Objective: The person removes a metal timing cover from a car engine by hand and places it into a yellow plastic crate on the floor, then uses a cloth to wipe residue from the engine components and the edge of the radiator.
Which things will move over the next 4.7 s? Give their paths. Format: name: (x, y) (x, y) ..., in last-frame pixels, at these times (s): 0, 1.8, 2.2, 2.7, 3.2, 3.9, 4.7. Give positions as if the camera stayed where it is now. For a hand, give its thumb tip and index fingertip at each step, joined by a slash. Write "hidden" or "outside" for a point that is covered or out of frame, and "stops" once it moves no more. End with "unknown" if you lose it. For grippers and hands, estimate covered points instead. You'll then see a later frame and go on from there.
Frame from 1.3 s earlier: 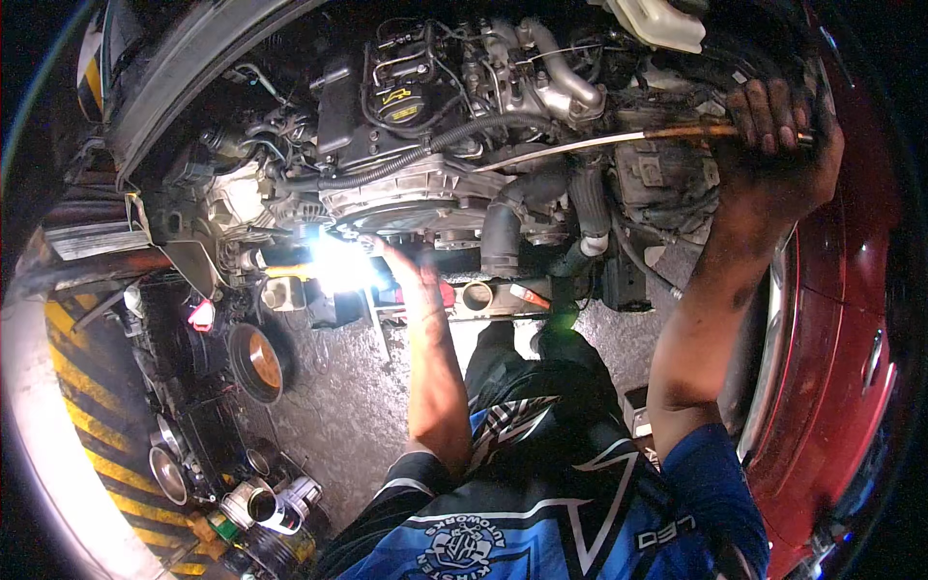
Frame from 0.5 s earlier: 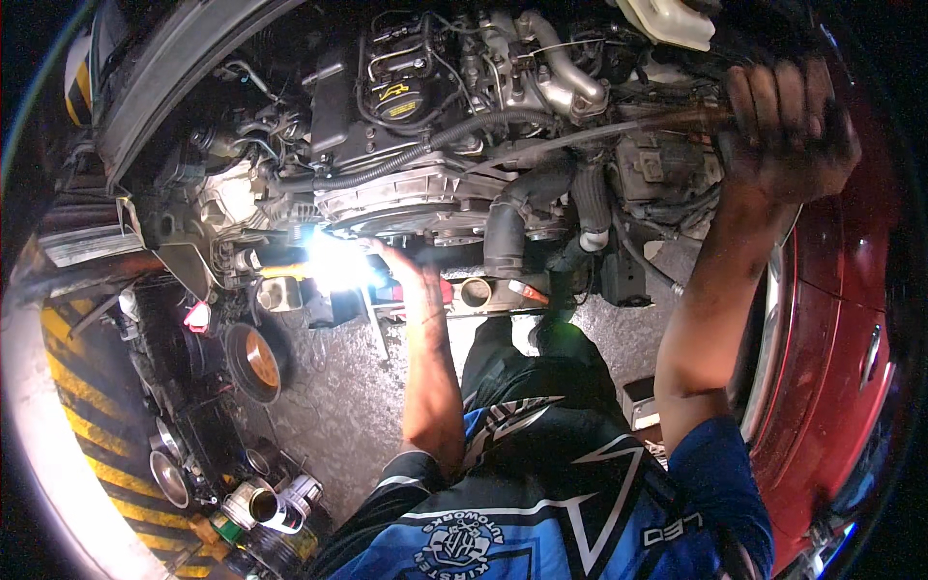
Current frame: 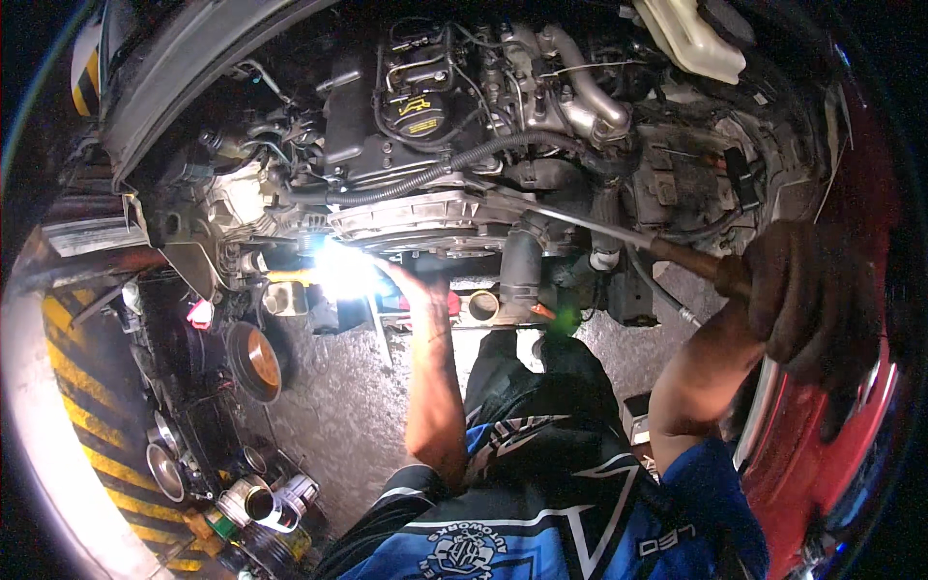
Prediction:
long pry screwdriver with orange handle: (645, 242) (717, 258) (694, 234) (724, 258) (704, 431) (558, 451) (518, 473)
left hand: (373, 259)/(396, 232) (411, 226)/(441, 202) (423, 216)/(452, 195) (383, 239)/(410, 209) (370, 245)/(399, 205) (359, 231)/(393, 211) (354, 208)/(345, 184)
right hand: (866, 281)/(841, 288) (820, 286)/(799, 290) (788, 218)/(765, 228) (828, 320)/(818, 316) (758, 515)/(749, 502) (575, 517)/(577, 498) (523, 497)/(521, 486)

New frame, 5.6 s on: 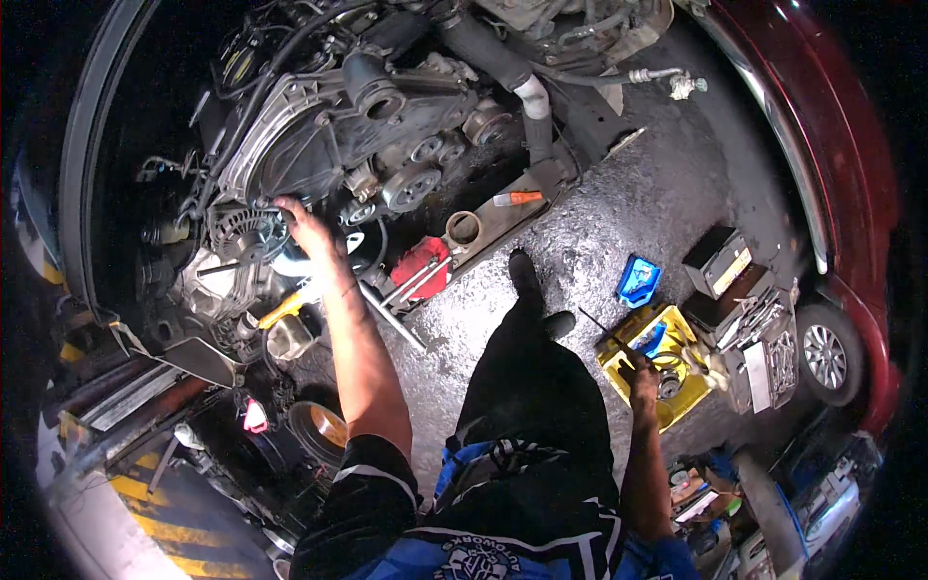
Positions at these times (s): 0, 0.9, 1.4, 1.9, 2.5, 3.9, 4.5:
left hand: (278, 202)/(286, 193) (280, 219)/(300, 201) (337, 238)/(350, 237) (452, 324)/(452, 315) (454, 439)/(453, 436) (436, 519)/(444, 515) (401, 550)/(409, 545)
right hand: (641, 355)/(632, 352) (621, 348)/(615, 344) (631, 363)/(626, 361) (648, 337)/(650, 343) (610, 332)/(603, 325) (385, 417)/(381, 408) (346, 497)/(349, 490)

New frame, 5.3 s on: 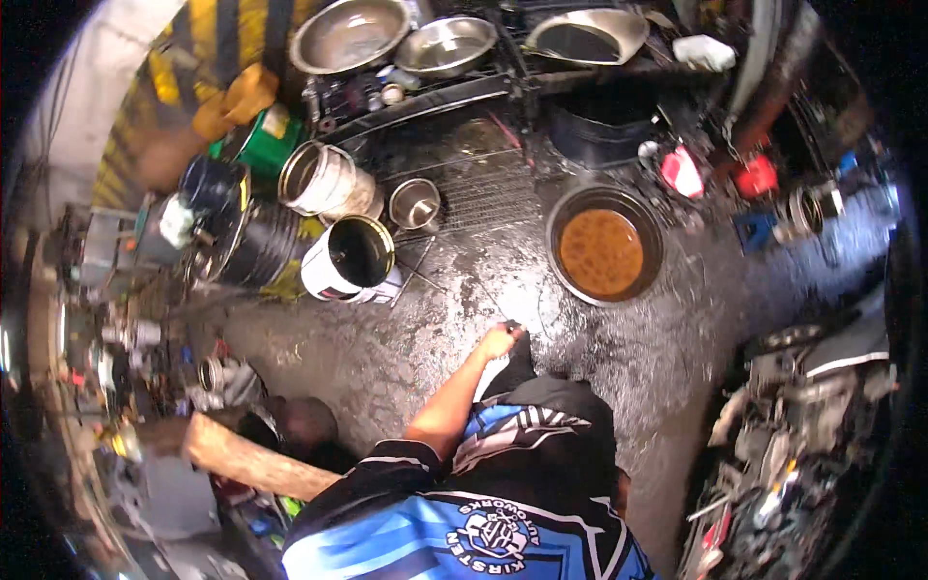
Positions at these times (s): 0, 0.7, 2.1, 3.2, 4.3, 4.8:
large round metal basin: (351, 33) (351, 33) (323, 54) (273, 345) outside (649, 572)
left hand: (509, 334)/(505, 333) (441, 397)/(443, 408) (402, 342)/(415, 345) (520, 382)/(532, 371) (590, 421)/(587, 413) (663, 512)/(663, 503)
right hand: (609, 467)/(610, 460) (652, 379)/(647, 377) (359, 73)/(361, 77) (317, 254)/(306, 260) (542, 560)/(546, 559) (606, 569)/(600, 566)

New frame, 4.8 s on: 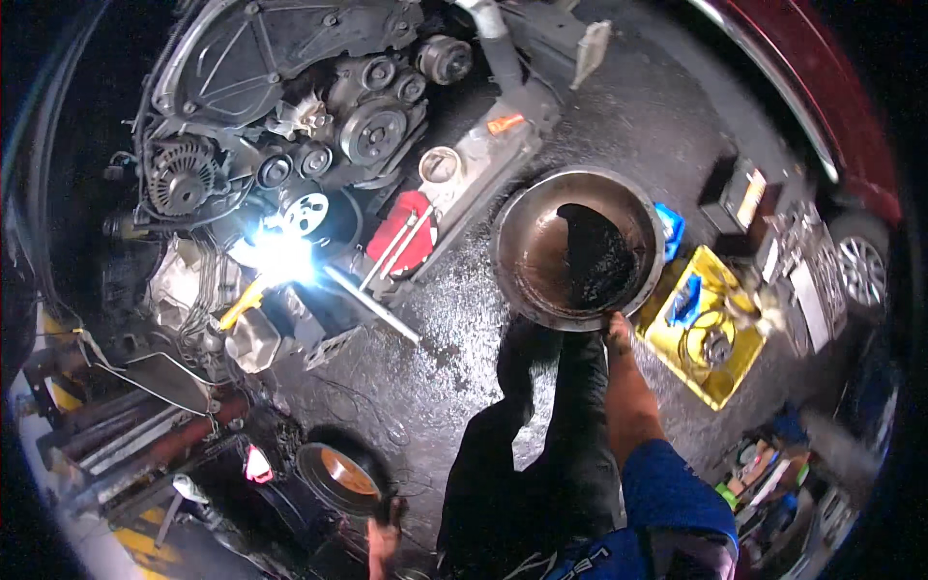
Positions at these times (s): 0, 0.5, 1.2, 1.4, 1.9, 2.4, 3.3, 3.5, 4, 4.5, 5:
large round metal basin: (577, 248) (529, 182) (467, 142) (467, 142) hidden hidden hidden hidden hidden hidden hidden
metal timing cover: (261, 51) (261, 51) (261, 51) (261, 51) (261, 51) (282, 49) (282, 54) (282, 65) (286, 50) (276, 56) (272, 48)
left hand: (395, 513)/(395, 501) (479, 489)/(477, 485) (470, 445)/(466, 448) (444, 451)/(435, 451) (176, 144)/(199, 167) (171, 108)/(213, 135) (220, 161)/(169, 148) (224, 163)/(182, 162) (227, 139)/(177, 145) (177, 108)/(194, 141) (176, 122)/(195, 149)
right hand: (613, 321)/(612, 331) (573, 215)/(569, 218) (558, 224)/(558, 223) (580, 251)/(575, 258) (464, 60)/(460, 76) (419, 14)/(412, 36) (409, 20)/(398, 27) (407, 16)/(400, 32) (405, 13)/(405, 31) (415, 23)/(412, 43) (398, 9)/(402, 29)

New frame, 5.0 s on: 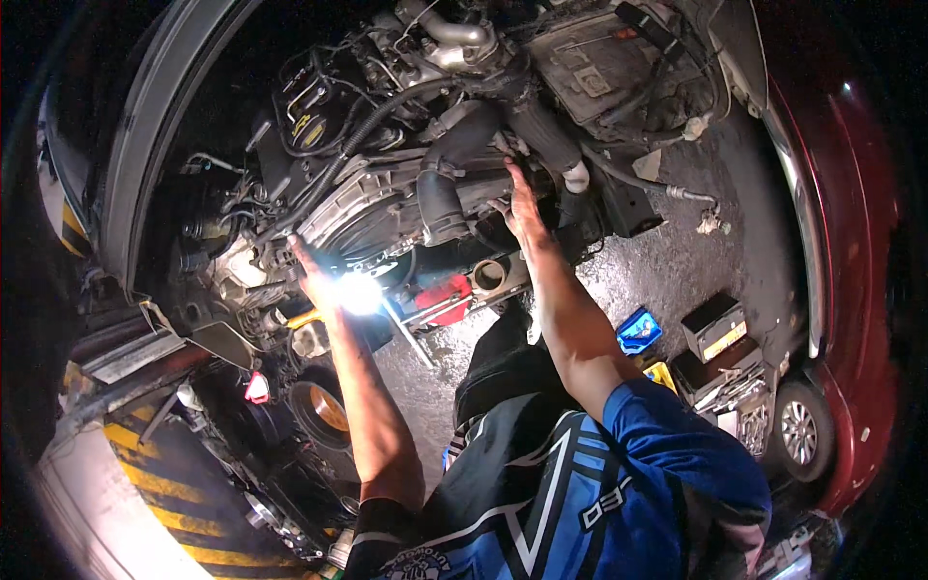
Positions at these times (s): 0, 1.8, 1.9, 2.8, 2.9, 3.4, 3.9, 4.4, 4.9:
metal timing cover: (394, 203) (401, 219) (401, 219) (416, 235) (422, 230) (426, 236) (430, 243) (423, 240) (432, 254)
left hand: (302, 245)/(311, 246) (338, 270)/(307, 261) (340, 270)/(307, 262) (333, 287)/(329, 283) (329, 281)/(328, 284) (329, 272)/(330, 276) (327, 278)/(341, 270) (330, 283)/(338, 276) (337, 289)/(332, 284)

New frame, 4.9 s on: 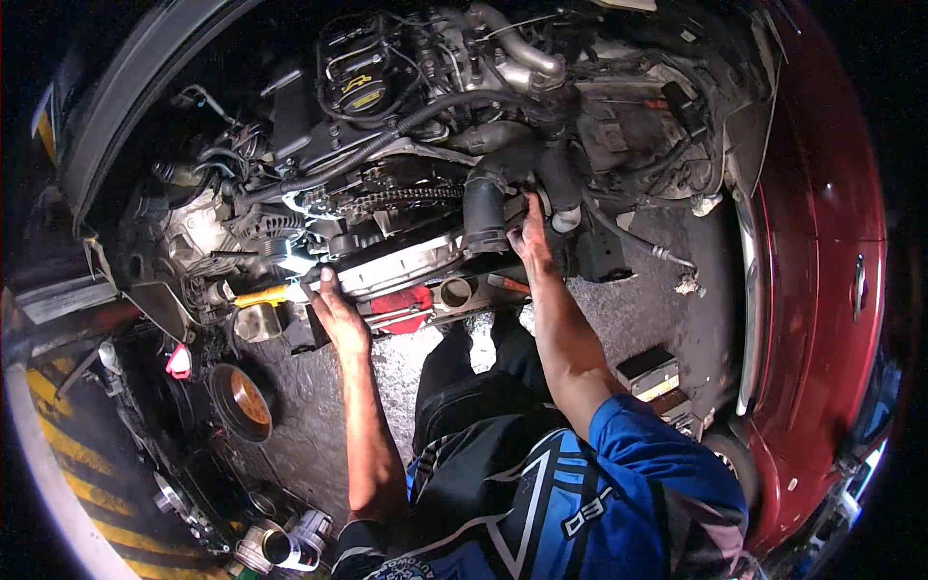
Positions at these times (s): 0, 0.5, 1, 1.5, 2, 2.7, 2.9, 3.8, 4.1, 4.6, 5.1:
metal timing cover: (423, 261) (422, 246) (435, 294) (447, 330) (438, 377) (439, 432) (450, 450) (470, 498) (472, 494) (470, 483) (477, 474)
left hand: (327, 278)/(312, 270) (326, 279)/(325, 271) (353, 313)/(334, 302) (328, 379)/(344, 343) (326, 405)/(346, 386) (337, 422)/(352, 411) (343, 437)/(359, 425) (385, 483)/(396, 472) (388, 479)/(399, 469) (390, 464)/(400, 455) (396, 457)/(408, 449)
right hand: (531, 191)/(515, 188) (526, 184)/(513, 184) (540, 229)/(519, 225) (557, 248)/(539, 241) (576, 307)/(553, 288) (563, 413)/(559, 394) (569, 435)/(562, 424) (585, 492)/(577, 482) (581, 493)/(574, 480) (577, 487)/(569, 473) (577, 484)/(570, 470)

